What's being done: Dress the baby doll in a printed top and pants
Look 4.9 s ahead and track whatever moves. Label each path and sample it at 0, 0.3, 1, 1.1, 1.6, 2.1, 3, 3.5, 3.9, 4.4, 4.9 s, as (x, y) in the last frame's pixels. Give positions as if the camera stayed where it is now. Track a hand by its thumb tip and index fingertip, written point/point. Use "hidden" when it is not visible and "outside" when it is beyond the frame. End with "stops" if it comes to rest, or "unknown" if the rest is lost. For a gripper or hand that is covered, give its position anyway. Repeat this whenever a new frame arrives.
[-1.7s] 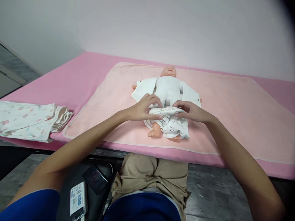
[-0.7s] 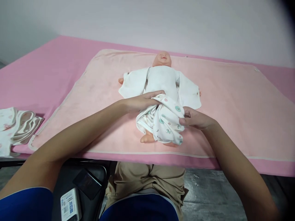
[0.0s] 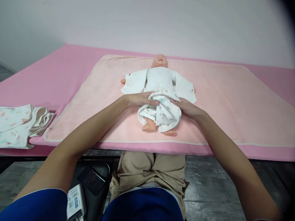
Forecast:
white printed baby pants: (161, 112) (161, 111) (166, 113) (162, 114) (162, 109) (161, 111) (171, 129) (174, 129) (174, 129) (170, 128) (170, 125)
left hand: (161, 106)/(165, 103) (161, 102)/(164, 97) (161, 115)/(164, 108) (163, 108)/(166, 103) (160, 110)/(165, 102) (160, 113)/(161, 111) (164, 123)/(168, 116) (169, 125)/(172, 116) (164, 126)/(172, 115) (162, 122)/(169, 111) (164, 125)/(168, 110)
right hand: (170, 102)/(164, 105) (173, 111)/(164, 110) (174, 105)/(164, 103) (172, 112)/(163, 107) (173, 99)/(162, 98) (174, 119)/(164, 110) (172, 136)/(177, 128) (179, 134)/(182, 130) (181, 131)/(182, 127) (175, 129)/(173, 123) (172, 131)/(174, 122)

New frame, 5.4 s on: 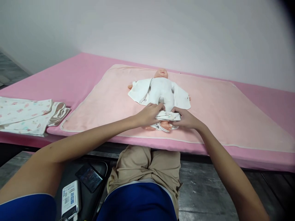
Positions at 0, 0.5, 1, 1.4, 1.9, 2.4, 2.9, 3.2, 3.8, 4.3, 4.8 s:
white printed baby pants: (167, 118) (165, 119) (160, 113) (159, 113) (159, 106) (158, 106) (158, 105) (158, 103) (158, 105) (158, 99) (159, 99)
left hand: (161, 119)/(164, 112) (157, 117)/(164, 112) (165, 103)/(161, 104) (159, 98)/(153, 101) (155, 86)/(149, 90) (154, 83)/(149, 88) (151, 80)/(153, 89) (158, 78)/(152, 83) (158, 79)/(155, 81) (150, 88)/(149, 86) (145, 118)/(143, 118)
right hand: (171, 124)/(172, 118) (171, 124)/(172, 119) (169, 102)/(167, 102) (165, 99)/(167, 100) (167, 88)/(174, 95) (166, 88)/(171, 92) unknown

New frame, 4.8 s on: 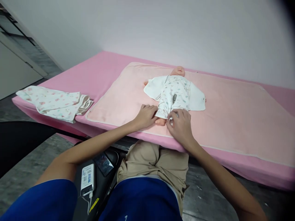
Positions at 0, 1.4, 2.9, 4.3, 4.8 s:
white printed baby pants: (174, 98) (173, 100) (172, 109) (173, 104) (175, 104)
left hand: (157, 116)/(156, 115) (169, 120)/(168, 118) (161, 103)/(161, 102) (172, 112)/(169, 111) (170, 111)/(166, 111)
right hand: (169, 120)/(168, 119) (178, 128)/(182, 125) (185, 109)/(186, 111) (177, 114)/(177, 111) (190, 113)/(186, 112)

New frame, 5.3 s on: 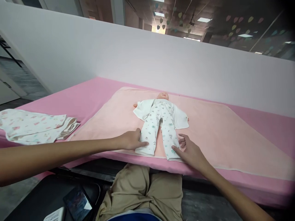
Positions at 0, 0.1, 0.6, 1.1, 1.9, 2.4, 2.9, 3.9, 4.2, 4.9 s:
white printed baby pants: (160, 127) (160, 127) (160, 128) (160, 128) (162, 133) (161, 139) stops
white printed baby top: (161, 112) (161, 112) (161, 112) (163, 109) (161, 105) (161, 105) (160, 107) (160, 105) stops
left hand: (150, 144)/(144, 135) (148, 144)/(145, 130) (144, 130)/(148, 123) (148, 104)/(146, 105) (154, 117)/(149, 120) (146, 121)/(142, 122) (163, 112)/(160, 112) (162, 112)/(161, 113) (162, 112)/(161, 113) (165, 111)/(163, 113)
right hand: (173, 146)/(177, 136) (174, 148)/(176, 132) (187, 134)/(184, 130) (180, 113)/(183, 117) (171, 120)/(169, 122) (176, 124)/(181, 128) (163, 114)/(168, 114) (165, 112)/(165, 112) (164, 112)/(165, 112) (163, 112)/(167, 111)

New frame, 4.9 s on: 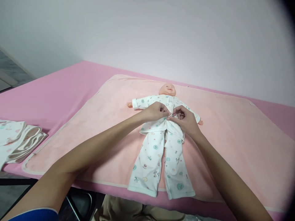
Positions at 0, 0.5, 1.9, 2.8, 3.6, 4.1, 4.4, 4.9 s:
left hand: (170, 116)/(167, 118) (170, 117)/(168, 118) (168, 114)/(166, 111) (169, 106)/(161, 106) (169, 105)/(164, 105) (170, 102)/(168, 103) (169, 104)/(167, 105) (171, 105)/(168, 105)
right hand: (167, 118)/(174, 115) (168, 117)/(174, 116) (168, 130)/(169, 127) (166, 128)/(166, 127) (170, 127)/(169, 129) (174, 104)/(173, 103) (173, 105)/(173, 104) (175, 103)/(174, 102)

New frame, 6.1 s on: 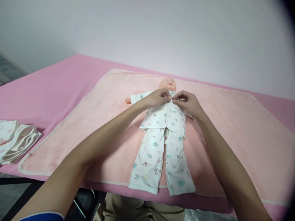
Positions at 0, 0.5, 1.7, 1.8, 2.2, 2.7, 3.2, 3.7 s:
left hand: (171, 98)/(169, 100) (169, 100)/(169, 100) (171, 101)/(167, 101) (171, 101)/(166, 100) (171, 102)/(168, 97) (168, 91)/(168, 92) (169, 89)/(172, 91) (173, 92)/(173, 93)
right hand: (171, 102)/(174, 100) (171, 102)/(173, 100) (172, 103)/(173, 101) (172, 102)/(174, 101) (172, 100)/(173, 98) (172, 96)/(172, 92) (170, 91)/(173, 91) (169, 91)/(174, 92)

